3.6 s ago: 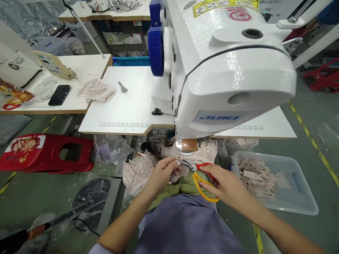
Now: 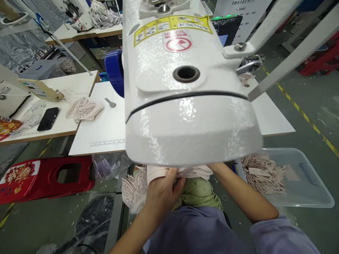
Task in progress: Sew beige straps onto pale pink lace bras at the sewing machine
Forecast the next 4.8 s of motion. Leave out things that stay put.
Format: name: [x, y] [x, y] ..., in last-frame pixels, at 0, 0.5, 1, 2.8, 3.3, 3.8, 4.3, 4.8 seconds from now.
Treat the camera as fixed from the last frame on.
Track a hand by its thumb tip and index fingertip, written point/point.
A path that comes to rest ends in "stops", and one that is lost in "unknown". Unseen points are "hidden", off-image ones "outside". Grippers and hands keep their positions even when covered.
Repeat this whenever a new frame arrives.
pale pink lace bra: [180, 172] [180, 175] [179, 170] [196, 196] [215, 186] [195, 159] stops
pale pink lace bra: [134, 189] [134, 189] [134, 189] [134, 189] [134, 189] [139, 194] [138, 199] [214, 205]
left hand: [181, 177]/[179, 165] [181, 176]/[178, 160] [177, 178]/[175, 159] [158, 181]/[155, 180] [127, 179]/[134, 181] [124, 177]/[122, 178] [146, 207]/[143, 226] [196, 180]/[190, 183]

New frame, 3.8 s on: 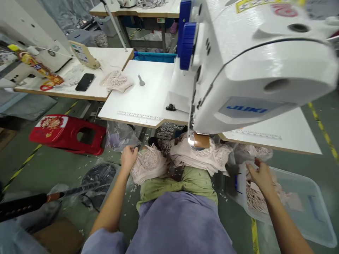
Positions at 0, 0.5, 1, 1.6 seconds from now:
pale pink lace bra: [148, 164] [150, 166] [217, 186] [213, 180]
left hand: [139, 147]/[137, 148] [156, 174]/[151, 187] [210, 162]/[201, 166] [202, 163]/[206, 160]
right hand: [243, 158]/[248, 159] [167, 190]/[163, 176] [226, 153]/[228, 156] [260, 98]/[248, 105]

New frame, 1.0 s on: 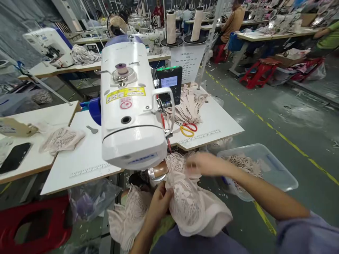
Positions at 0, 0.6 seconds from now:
pale pink lace bra: [193, 205] [186, 201]
left hand: [175, 185]/[174, 191] [169, 192]/[173, 184]
right hand: [185, 169]/[189, 169] [185, 118]/[182, 123]

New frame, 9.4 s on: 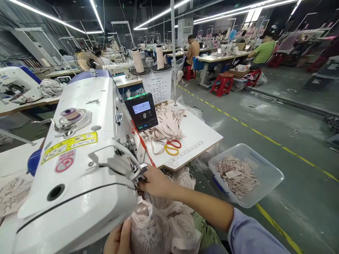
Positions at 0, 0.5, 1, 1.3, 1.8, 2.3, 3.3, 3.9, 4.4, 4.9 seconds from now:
pale pink lace bra: [154, 229] [154, 240] [152, 242] outside [204, 252] [172, 249] outside outside outside outside
beige bra strap: hidden hidden hidden [163, 228] [194, 198] [206, 181] [156, 227] outside outside outside

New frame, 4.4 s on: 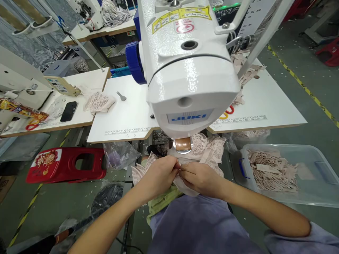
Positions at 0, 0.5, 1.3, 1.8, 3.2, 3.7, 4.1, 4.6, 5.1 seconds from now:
pale pink lace bra: [185, 184] [185, 185] [193, 179] [192, 179] [188, 165] [188, 162] [198, 159] stops
beige bra strap: [179, 167] [182, 166] [186, 162] [188, 164] [183, 150] hidden hidden hidden hidden
left hand: [174, 168]/[176, 173] [182, 164]/[181, 164] [182, 167]/[185, 169] [182, 167]/[185, 168] [171, 152]/[179, 146] [172, 151]/[181, 146] [178, 151]/[184, 144] [179, 150]/[183, 144] [176, 152]/[181, 144]
right hand: [182, 176]/[181, 179] [185, 172]/[183, 178] [188, 160]/[186, 164] [189, 168]/[188, 175] [187, 146]/[183, 142] [192, 150]/[190, 139] unknown

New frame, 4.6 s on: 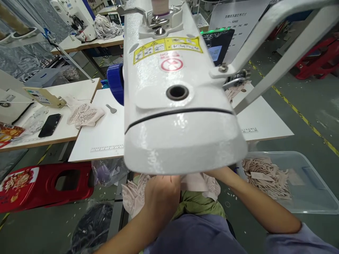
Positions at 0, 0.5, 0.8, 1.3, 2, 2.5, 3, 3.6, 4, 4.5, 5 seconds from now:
red and yellow handled scissors: [223, 132] [223, 132] [223, 132] [223, 132] [223, 132] [223, 132] [223, 132] [223, 172] [182, 216] [182, 222] [177, 214]
pale pink lace bra: [196, 183] [194, 183] [193, 183] [194, 187] [169, 200] [180, 205] [194, 203] [189, 206] [185, 205] [182, 201] [177, 195]
beige bra strap: hidden hidden hidden hidden [155, 179] [169, 184] [166, 176] [166, 182] [169, 185] [169, 181] [165, 183]
left hand: [172, 173]/[177, 166] [169, 176]/[175, 165] [170, 176]/[174, 168] [178, 188]/[178, 183] [152, 180]/[152, 185] [165, 185]/[170, 191] [169, 179]/[166, 193] [167, 180]/[171, 187] [171, 184]/[175, 192] [167, 182]/[169, 194] [166, 183]/[168, 195]
right hand: [181, 155]/[172, 152] [183, 157]/[175, 150] [185, 159]/[177, 149] [191, 189]/[198, 197] [160, 178]/[162, 178] [172, 184]/[168, 177] [195, 154]/[190, 153] [223, 165]/[221, 154] [193, 202]/[188, 188] [198, 209]/[193, 194] [191, 201]/[184, 189]

